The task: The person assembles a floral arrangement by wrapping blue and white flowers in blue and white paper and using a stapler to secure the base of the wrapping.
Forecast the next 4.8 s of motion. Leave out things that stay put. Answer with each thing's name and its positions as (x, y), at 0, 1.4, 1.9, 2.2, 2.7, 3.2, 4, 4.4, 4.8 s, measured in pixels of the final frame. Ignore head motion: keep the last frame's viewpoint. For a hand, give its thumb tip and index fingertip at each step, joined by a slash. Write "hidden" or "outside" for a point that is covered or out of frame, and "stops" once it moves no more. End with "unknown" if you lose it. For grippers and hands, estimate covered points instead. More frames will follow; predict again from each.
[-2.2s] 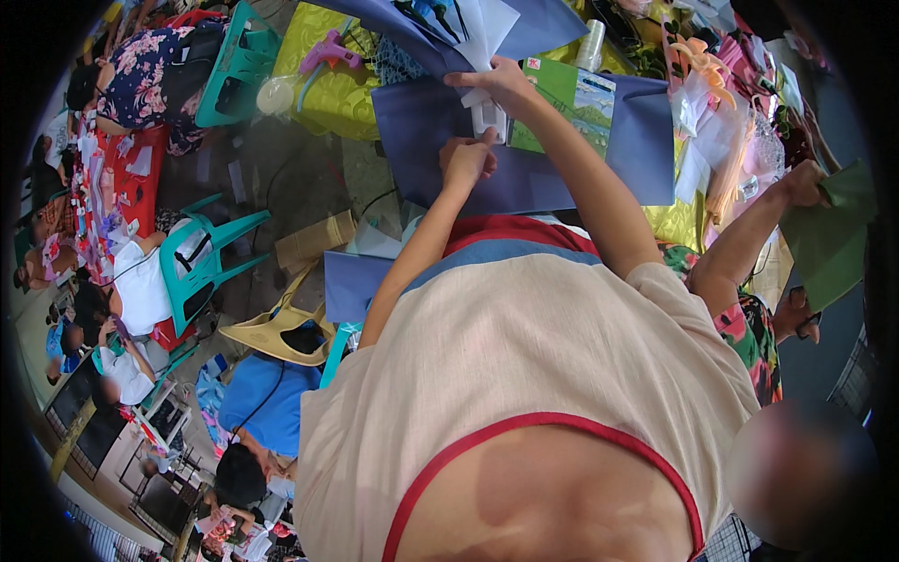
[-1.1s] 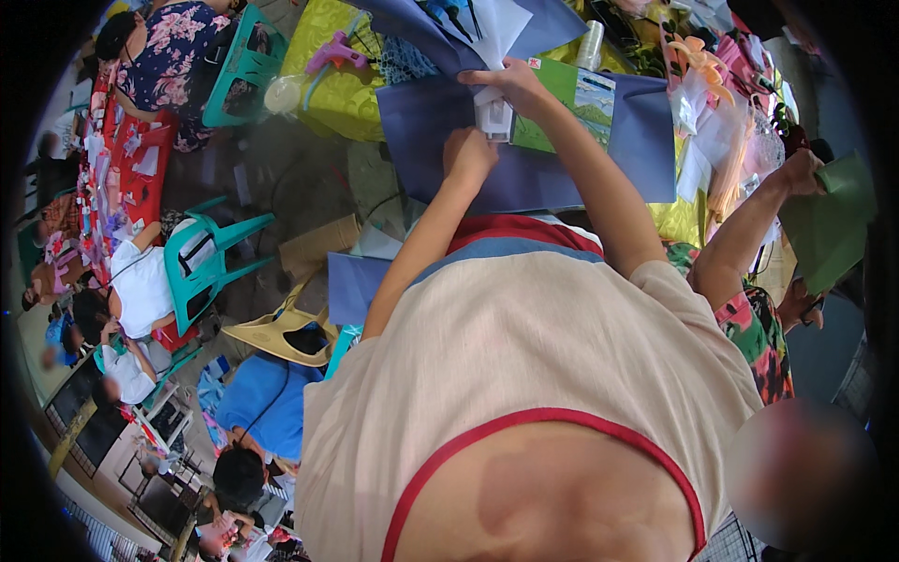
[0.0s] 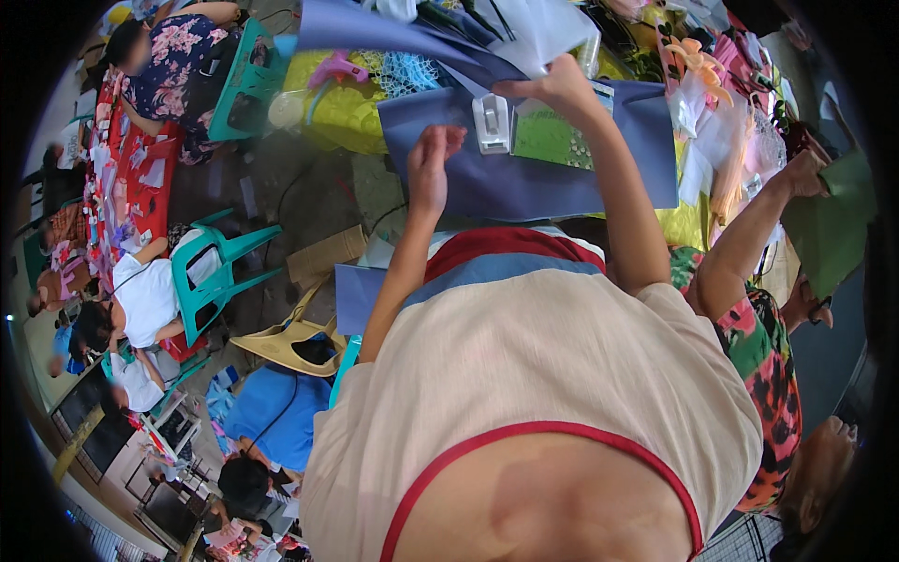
blue and white flower bouquet in blue and white paper: (471, 35) (444, 57) (429, 61) stops
left hand: (435, 127)/(457, 133) (402, 61)/(347, 54) (367, 88)/(377, 100) (374, 89)/(385, 107) (379, 88)/(379, 111) (391, 84)/(376, 113) (396, 88)/(369, 124) (394, 103)/(365, 119) (387, 98)/(358, 106)
right hand: (501, 90)/(510, 70) (518, 147)/(492, 133) (507, 147)/(488, 134) (506, 149)/(488, 137) (507, 146)/(487, 129) (509, 152)/(486, 128) (511, 159)/(487, 131) (509, 150)/(490, 128) (509, 151)/(486, 124)

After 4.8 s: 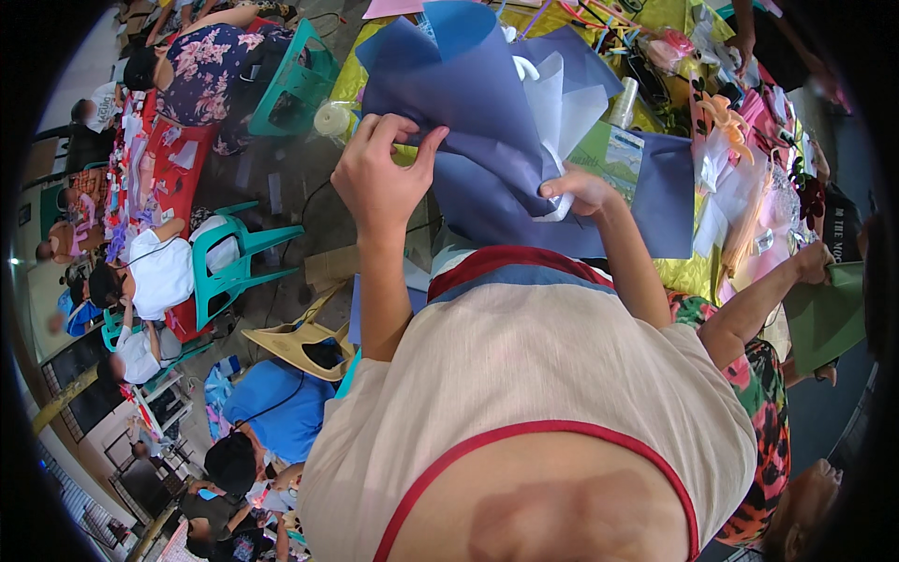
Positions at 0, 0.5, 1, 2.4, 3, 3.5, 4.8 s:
blue and white flower bouquet in blue and white paper: (475, 101) (473, 95) (473, 88) (465, 95) (470, 106) (485, 157) (489, 128)
left hand: (439, 129)/(412, 133) (434, 133)/(404, 124) (446, 130)/(414, 110) (417, 121)/(402, 127) (422, 136)/(423, 141) (386, 163)/(376, 136) (371, 152)/(396, 148)
right hand: (542, 193)/(522, 162) (541, 187)/(521, 156) (542, 184)/(517, 150) (533, 194)/(508, 168) (539, 206)/(508, 179) (566, 199)/(552, 132) (573, 169)/(590, 132)

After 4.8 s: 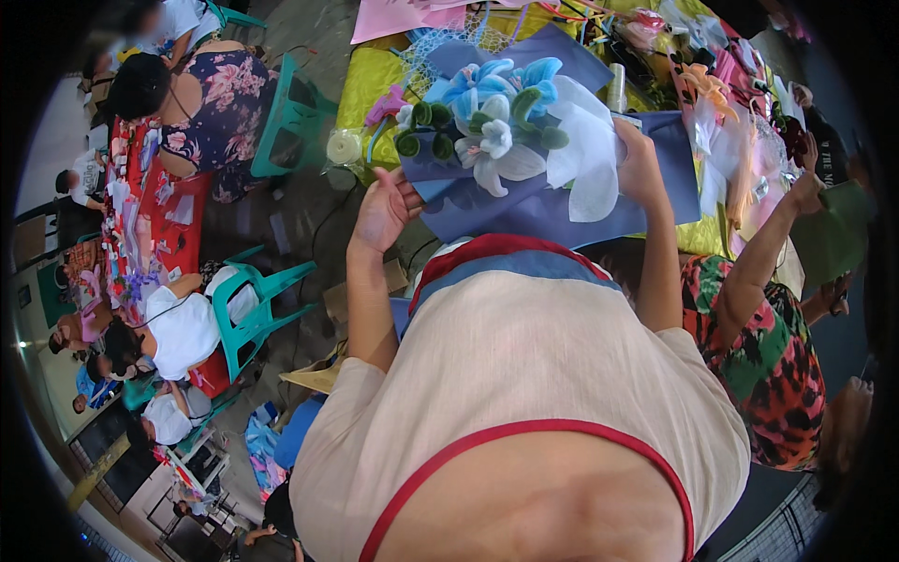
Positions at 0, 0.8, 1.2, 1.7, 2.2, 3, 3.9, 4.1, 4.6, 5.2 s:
blue and white flower bouquet in blue and white paper: (508, 133) (543, 118) (515, 105) (537, 80) (529, 78) (526, 81) (515, 97) (512, 102) (500, 110) (527, 103)
left hand: (399, 173)/(420, 166) (332, 106)/(350, 95) (426, 121)/(444, 110) (495, 121)/(483, 92) (496, 90)/(486, 66) (478, 95)/(464, 88) (470, 145)/(456, 136) (469, 157)/(458, 139) (411, 151)/(421, 132) (447, 111)/(441, 77)
right hand: (592, 159)/(600, 123) (622, 173)/(623, 160) (586, 158)/(599, 145) (551, 183)/(544, 150) (547, 191)/(527, 162) (548, 193)/(529, 165) (550, 208)/(524, 183) (552, 205)/(527, 181) (551, 206)/(526, 177) (562, 207)/(548, 172)

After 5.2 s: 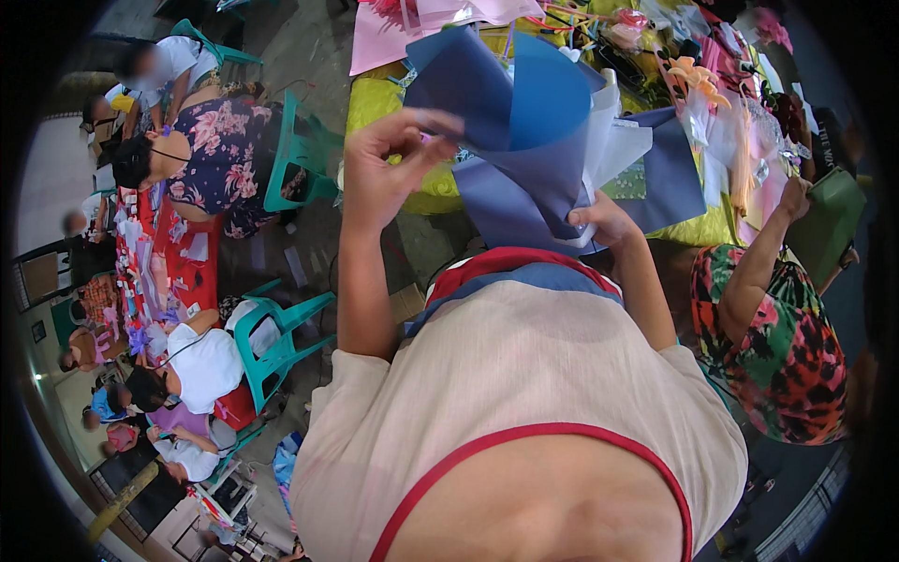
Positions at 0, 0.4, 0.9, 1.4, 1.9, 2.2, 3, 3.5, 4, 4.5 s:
left hand: (453, 138)/(443, 106) (457, 229)/(462, 143) (471, 79)/(442, 90) (477, 62)/(447, 60) (457, 129)/(434, 103) (453, 119)/(424, 83) (462, 80)/(441, 31) (467, 76)/(439, 35) (473, 80)/(423, 33) (475, 83)/(409, 30)

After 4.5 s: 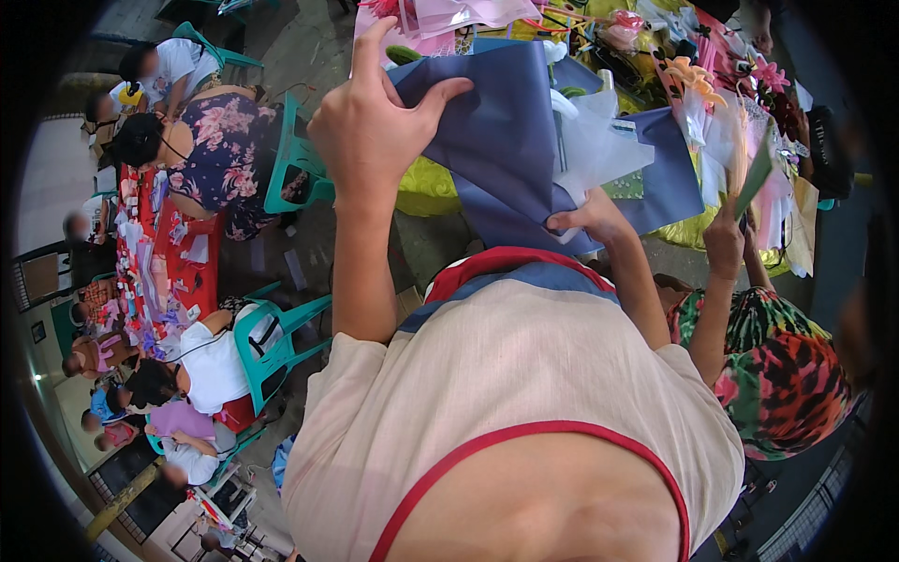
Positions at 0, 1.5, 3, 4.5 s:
blue and white flower bouquet in blue and white paper: (506, 126) (518, 129) (528, 109) (511, 122)
left hand: (462, 85)/(395, 34) (410, 126)/(412, 107) (436, 93)/(449, 54) (445, 120)/(471, 61)

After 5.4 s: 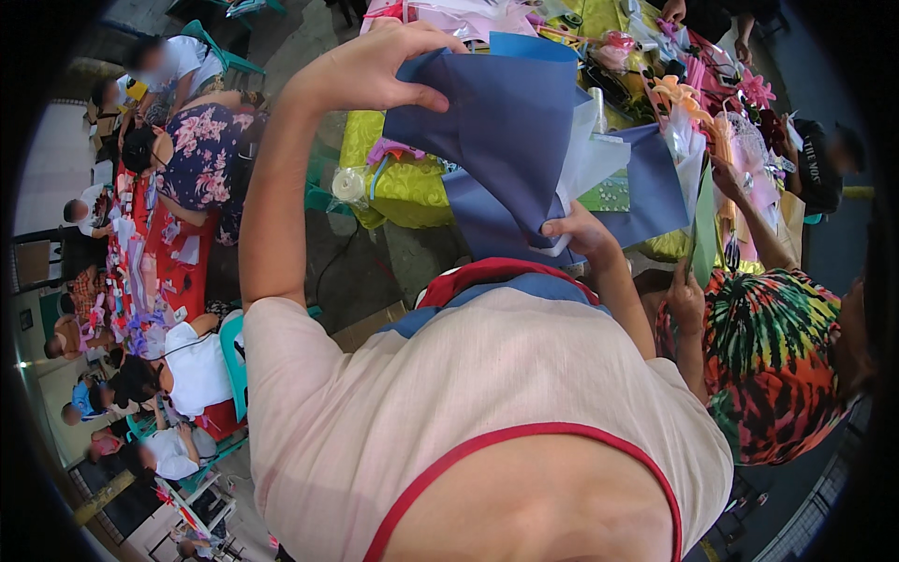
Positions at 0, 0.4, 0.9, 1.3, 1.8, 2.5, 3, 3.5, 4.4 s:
blue and white flower bouquet in blue and white paper: (506, 126) (505, 126) (517, 131) (491, 131) (470, 150) (588, 115) (563, 129) (482, 135) (392, 188)
left hand: (431, 103)/(460, 59) (426, 107)/(468, 52) (398, 76)/(416, 11) (354, 151)/(393, 125) (341, 157)/(384, 147) (426, 179)/(428, 174) (535, 190)/(535, 188) (519, 201)/(518, 191) (441, 220)/(428, 181)
right hand: (544, 229)/(529, 197) (544, 229)/(529, 195) (544, 224)/(540, 187) (538, 200)/(554, 170) (561, 186)/(576, 166) (634, 173)/(651, 166) (604, 184)/(626, 167) (533, 192)/(549, 170) (477, 243)/(480, 191)

